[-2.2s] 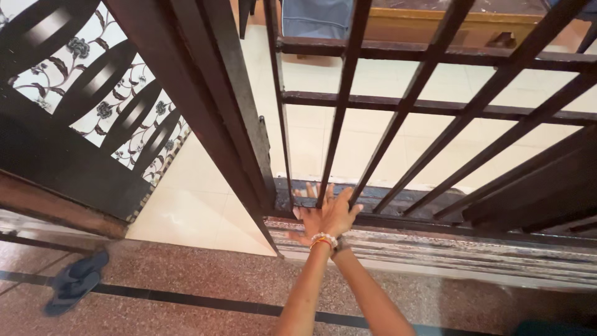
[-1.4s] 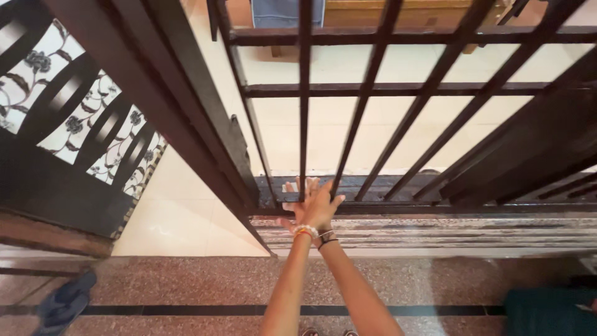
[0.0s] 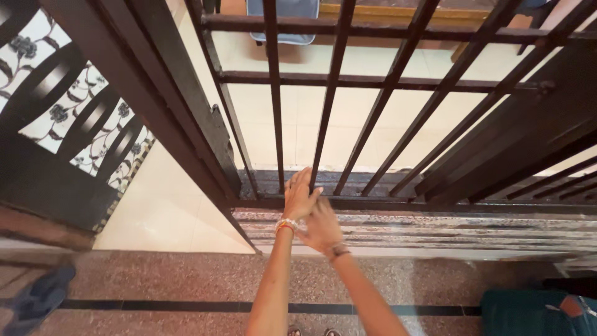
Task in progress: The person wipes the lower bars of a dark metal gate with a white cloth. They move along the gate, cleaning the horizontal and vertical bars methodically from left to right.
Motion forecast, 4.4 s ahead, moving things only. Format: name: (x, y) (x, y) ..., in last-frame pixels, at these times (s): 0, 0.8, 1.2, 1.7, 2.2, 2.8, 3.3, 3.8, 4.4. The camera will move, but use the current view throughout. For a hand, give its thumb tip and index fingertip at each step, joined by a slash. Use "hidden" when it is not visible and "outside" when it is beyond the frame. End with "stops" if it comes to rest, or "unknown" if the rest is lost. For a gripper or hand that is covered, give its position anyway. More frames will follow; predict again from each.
white cloth: (352, 196) (383, 181) (347, 205) (339, 179) (326, 179) (320, 179) (274, 205) (262, 204) (363, 205)
left hand: (321, 190)/(310, 168) (321, 189)/(315, 170) (321, 189)/(315, 172) (320, 189)/(315, 171) (322, 189)/(314, 169) (318, 192)/(318, 178) (321, 192)/(312, 174) (319, 192)/(316, 179) (322, 190)/(317, 177)
right hand: (294, 232)/(301, 202) (361, 201)/(380, 176) (335, 224)/(352, 192) (325, 200)/(341, 171) (313, 206)/(323, 173) (292, 214)/(296, 186) (266, 239)/(275, 197) (258, 224)/(262, 196) (378, 210)/(364, 197)

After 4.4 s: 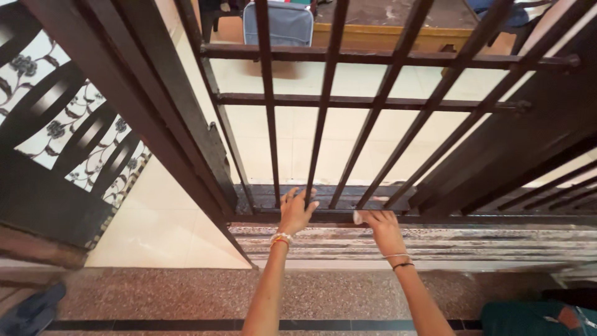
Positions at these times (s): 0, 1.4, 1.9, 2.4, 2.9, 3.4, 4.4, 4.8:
white cloth: (359, 217) (410, 195) (523, 132) (430, 205) (432, 212) (384, 218) (345, 191) (317, 203)
left hand: (318, 204)/(314, 191) (313, 204)/(311, 194) (311, 204)/(309, 193) (313, 202)/(311, 191) (314, 202)/(312, 193) (313, 202)/(311, 191) (313, 203)/(311, 193) (307, 211)/(298, 191)
right hand: (374, 223)/(360, 210) (407, 196)/(419, 194) (545, 146)/(581, 125) (438, 207)/(460, 206) (439, 203)/(454, 217) (374, 206)/(394, 212) (326, 204)/(337, 186) (310, 215)/(319, 213)

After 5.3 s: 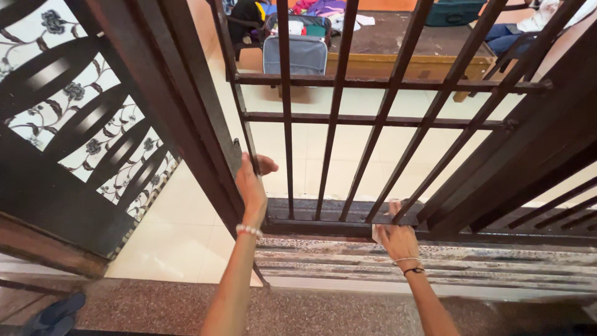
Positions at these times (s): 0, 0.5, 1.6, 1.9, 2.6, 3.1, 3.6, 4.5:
white cloth: (379, 231) (306, 201) (329, 226) (276, 223) (323, 221) (380, 234) (454, 163) (426, 207)
left hand: (240, 155)/(270, 164) (239, 153)/(256, 172) (242, 153)/(256, 169) (254, 159)/(245, 158) (231, 154)/(250, 169) (240, 149)/(254, 168) (232, 151)/(254, 168) (231, 153)/(252, 169)
right hand: (380, 227)/(384, 220) (297, 217)/(308, 193) (329, 233)/(336, 217) (272, 234)/(277, 216) (310, 231)/(323, 197) (381, 240)/(385, 219) (467, 154)/(481, 146) (438, 208)/(442, 194)

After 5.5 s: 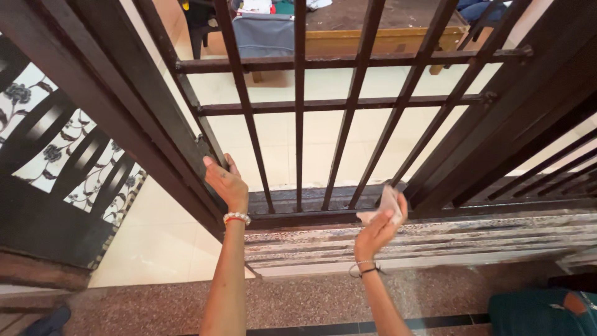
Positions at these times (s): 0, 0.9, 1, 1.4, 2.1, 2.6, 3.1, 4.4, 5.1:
white cloth: (384, 208) (348, 206) (361, 209) (325, 162) (328, 217) (289, 165) (294, 210) (265, 206) (262, 212)
right hand: (392, 208)/(398, 193) (358, 197)/(356, 191) (369, 205)/(367, 193) (328, 150)/(337, 143) (330, 209)/(333, 203) (291, 151)/(294, 147) (295, 202)/(299, 198) (278, 195)/(272, 174) (262, 200)/(267, 195)

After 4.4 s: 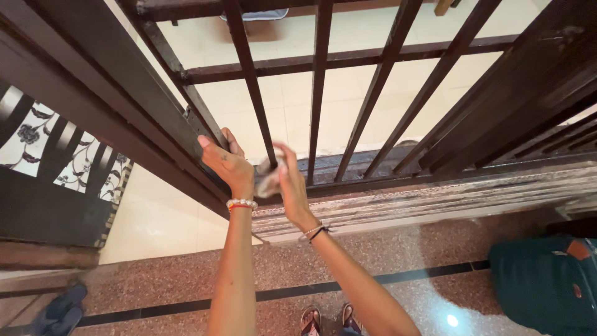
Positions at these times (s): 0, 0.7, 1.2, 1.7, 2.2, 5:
white cloth: (271, 178) (267, 184) (333, 182) (299, 154) (324, 184) (463, 187)
left hand: (197, 136)/(224, 149) (200, 135)/(226, 148) (195, 136)/(224, 145) (193, 136)/(222, 147) (190, 138)/(219, 147) (192, 143)/(205, 154)
right hand: (285, 166)/(275, 142) (266, 171)/(270, 165) (337, 186)/(349, 163) (301, 142)/(303, 128) (323, 182)/(326, 168) (469, 200)/(483, 177)

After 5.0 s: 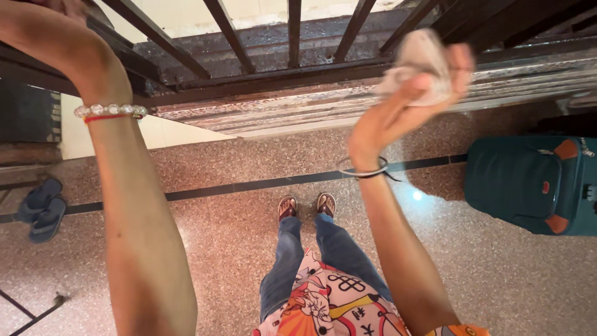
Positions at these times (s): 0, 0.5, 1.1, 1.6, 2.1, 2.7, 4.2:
white cloth: (417, 70) outside outside (367, 35) outside (440, 58) (400, 56)
left hand: outside/(39, 19) (23, 8)/(51, 25) outside (445, 15)/outside outside (469, 14)/outside unknown
right hand: (417, 90)/(452, 53) outside outside (370, 36)/(387, 18) outside (451, 58)/(482, 48) (404, 55)/(450, 37)

